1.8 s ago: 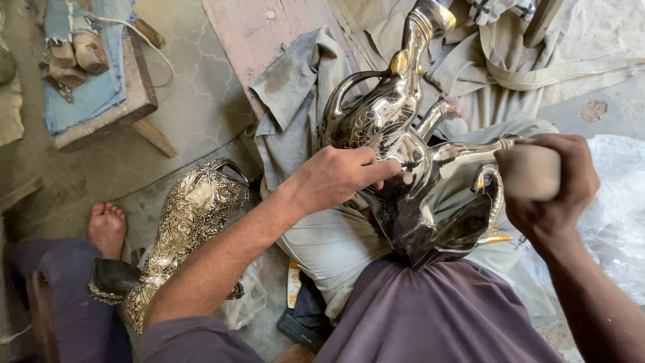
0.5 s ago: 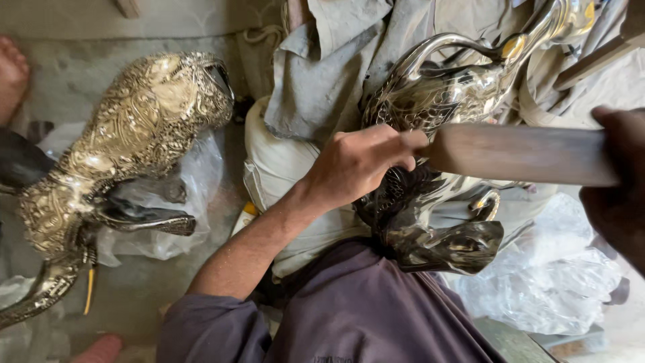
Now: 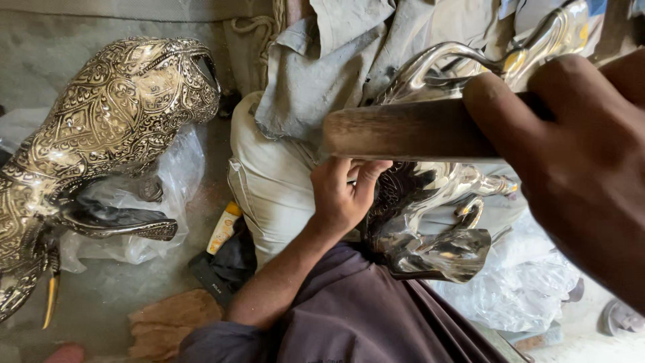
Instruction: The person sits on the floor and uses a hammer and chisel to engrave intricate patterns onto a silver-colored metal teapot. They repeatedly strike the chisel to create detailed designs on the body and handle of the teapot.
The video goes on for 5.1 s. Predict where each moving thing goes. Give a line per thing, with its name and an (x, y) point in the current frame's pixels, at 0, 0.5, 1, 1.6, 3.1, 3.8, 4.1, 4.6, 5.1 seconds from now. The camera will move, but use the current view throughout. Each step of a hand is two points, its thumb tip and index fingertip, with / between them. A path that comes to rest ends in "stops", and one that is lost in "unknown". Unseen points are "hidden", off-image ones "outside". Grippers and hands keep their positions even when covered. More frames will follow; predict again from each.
flat wooden mallet stick: (443, 129) (454, 86) (452, 138) (552, 143) (467, 97) (429, 112) (500, 125) (602, 161) outside
small wooden-handled chisel: (357, 164) (352, 161) (391, 154) (444, 146) (371, 150) (381, 156) (396, 161) (429, 128) (479, 174)
left hand: (383, 160)/(375, 156) (371, 161)/(357, 151) (398, 176)/(393, 162) (433, 161)/(447, 143) (390, 158)/(378, 153) (394, 165)/(384, 153) (412, 174)/(408, 149) (436, 158)/(441, 125) (442, 155)/(488, 155)
right hand: (517, 128)/(477, 83) (508, 79)/(492, 44) (526, 129)/(484, 82) (608, 159)/(602, 123) (549, 94)/(509, 63) (514, 105)/(442, 58) (609, 132)/(559, 71) (629, 179)/(635, 150) (593, 186)/(626, 164)

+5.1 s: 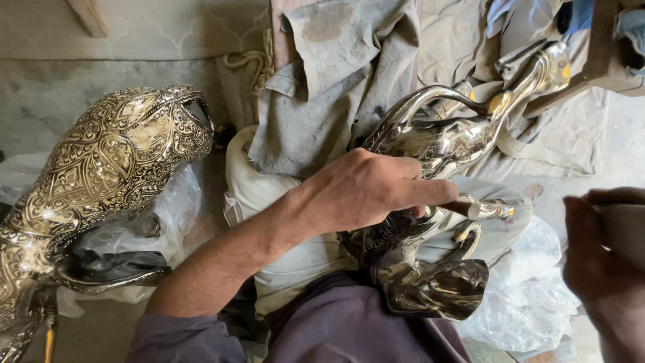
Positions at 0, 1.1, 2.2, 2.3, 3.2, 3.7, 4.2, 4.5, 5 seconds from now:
flat wooden mallet stick: (625, 232) (438, 158) hidden hidden (567, 237) (577, 108) (523, 125) (581, 152) (522, 204)
small wooden-handled chisel: (456, 206) (348, 183) (324, 247) (322, 241) (462, 111) (460, 113) (440, 122) (435, 127) (427, 163)
left hand: (420, 184)/(461, 189) (364, 190)/(352, 191) (343, 254)/(330, 241) (341, 251)/(329, 234) (444, 153)/(459, 108) (444, 149)/(459, 114) (425, 151)/(434, 124) (413, 149)/(436, 127) (398, 153)/(427, 152)
right hand: (569, 209)/(599, 188) (518, 167)/(486, 127) (442, 257)/(440, 253) (439, 256)/(435, 255) (538, 236)/(544, 231) (543, 173)/(551, 156) (544, 179)/(558, 158) (544, 193)/(562, 170) (537, 205)/(559, 180)

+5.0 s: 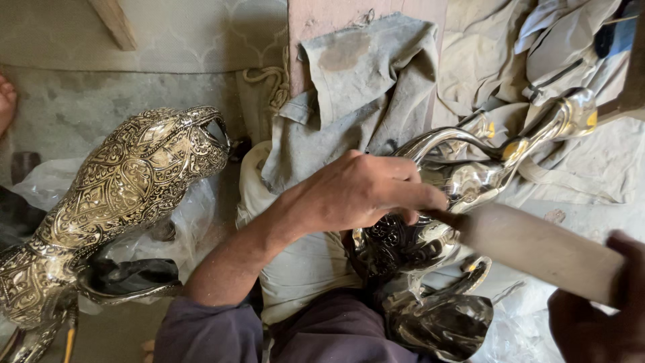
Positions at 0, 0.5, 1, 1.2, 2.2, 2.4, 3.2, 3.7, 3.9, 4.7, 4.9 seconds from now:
flat wooden mallet stick: (549, 257) (608, 255) (546, 116) (535, 83) (556, 214) (557, 233) (522, 62) (429, 38) (429, 50) (575, 106) (579, 179)
small wooden-handled chisel: (443, 217) (458, 132) (464, 140) (440, 137) (466, 198) (474, 215) (434, 135) (389, 132) (390, 131) (440, 160) (466, 179)
left hand: (415, 200)/(444, 208) (454, 175)/(453, 135) (458, 181)/(447, 152) (452, 175)/(436, 151) (451, 211)/(482, 194) (446, 207)/(485, 205) (444, 178)/(429, 152) (421, 160)/(397, 146) (416, 160)/(395, 152) (445, 202)/(434, 171) (451, 210)/(469, 182)
right hand: (566, 261)/(594, 235) (574, 269)/(572, 242) (601, 161)/(604, 119) (624, 104)/(605, 83) (592, 247)/(623, 229) (584, 261)/(611, 238) (586, 106)/(564, 78) (502, 52)/(473, 35) (507, 34)/(478, 25) (643, 161)/(623, 110) (631, 212)/outside

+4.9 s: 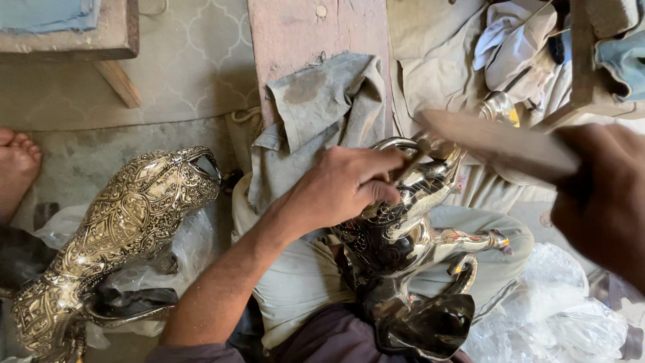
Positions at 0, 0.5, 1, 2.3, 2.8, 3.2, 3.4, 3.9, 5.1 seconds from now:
flat wooden mallet stick: (514, 149) (535, 189) (551, 71) (363, 68) (460, 84) (515, 170) (511, 186) (505, 138) (473, 121)
small wooden-handled chisel: (409, 164) (414, 179) (380, 138) (335, 141) (380, 145) (405, 175) (406, 193) (364, 138) (336, 139)
left hand: (402, 194)/(412, 166) (386, 173)/(418, 168) (384, 175)/(380, 137) (362, 154)/(344, 156) (387, 177)/(381, 152) (391, 187)/(410, 159) (375, 184)/(403, 178) (370, 171)/(366, 142) (353, 166)/(344, 149)
right hand: (566, 171)/(568, 131) (556, 210)/(578, 186) (540, 154)/(542, 136) (417, 32)/(419, 39) (532, 95)/(500, 49) (556, 203)/(544, 165) (561, 206)/(548, 171) (550, 157)/(541, 132) (524, 152)/(512, 121)

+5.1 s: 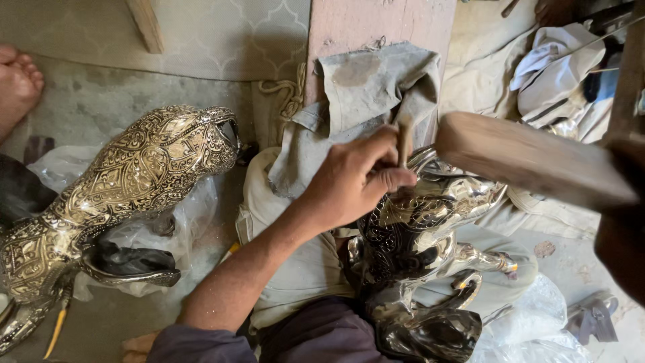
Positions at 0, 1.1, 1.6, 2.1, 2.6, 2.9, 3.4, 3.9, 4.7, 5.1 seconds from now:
flat wooden mallet stick: (539, 163) (582, 232) (639, 204) (479, 92) (575, 107) (644, 267) (617, 285) (520, 216) (531, 144) (488, 118)
small wooden-handled chisel: (403, 148) (476, 205) (453, 166) (416, 140) (440, 153) (453, 158) (462, 227) (451, 178) (444, 156) (384, 152)
left hand: (416, 181)/(407, 160) (428, 188)/(487, 193) (442, 195)/(449, 166) (428, 175)/(411, 156) (436, 187)/(432, 161) (438, 198)/(444, 163) (432, 193)/(468, 216) (432, 202)/(457, 179) (436, 191)/(433, 167) (399, 176)/(391, 164)
right hand: (585, 207)/(585, 175) (563, 242)/(598, 231) (584, 201)/(607, 182) (538, 110)/(531, 84) (551, 202)/(581, 169) (585, 247)/(593, 247) (563, 267)/(580, 260) (553, 255)/(566, 237) (576, 172)/(582, 153) (569, 153)/(556, 123)

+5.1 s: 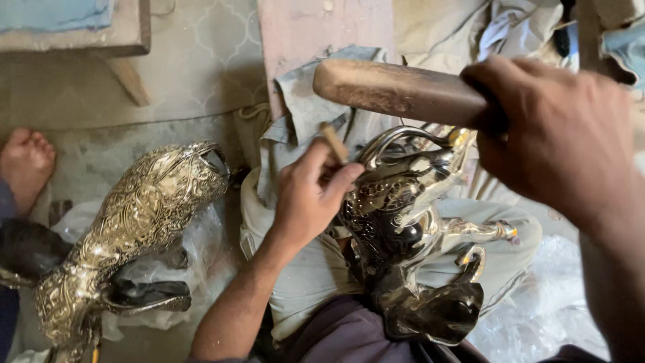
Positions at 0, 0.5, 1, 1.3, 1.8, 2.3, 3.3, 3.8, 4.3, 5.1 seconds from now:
flat wooden mallet stick: (418, 96) (554, 279) (537, 292) (550, 254) (554, 259) (498, 286) (497, 258) (480, 264) (474, 289) (471, 276)
small wooden-handled chisel: (337, 148) (284, 218) (349, 202) (431, 181) (517, 176) (509, 213) (518, 212) (498, 214) (476, 221) (470, 221)
left hand: (356, 167)/(346, 158) (306, 225)/(296, 214) (373, 217)/(357, 199) (452, 200)/(439, 175) (522, 197)/(519, 168) (496, 206)/(500, 203) (495, 200)/(505, 196) (482, 200)/(485, 200) (463, 202)/(459, 202) (453, 205)/(450, 201)
right hand: (499, 109)/(479, 84) (526, 276)/(545, 284) (517, 287)/(522, 291) (527, 251)/(532, 251) (528, 259)/(532, 260) (478, 305)/(485, 284) (474, 296)/(497, 266) (463, 306)/(476, 277) (458, 316)/(470, 289) (454, 312)/(465, 294)

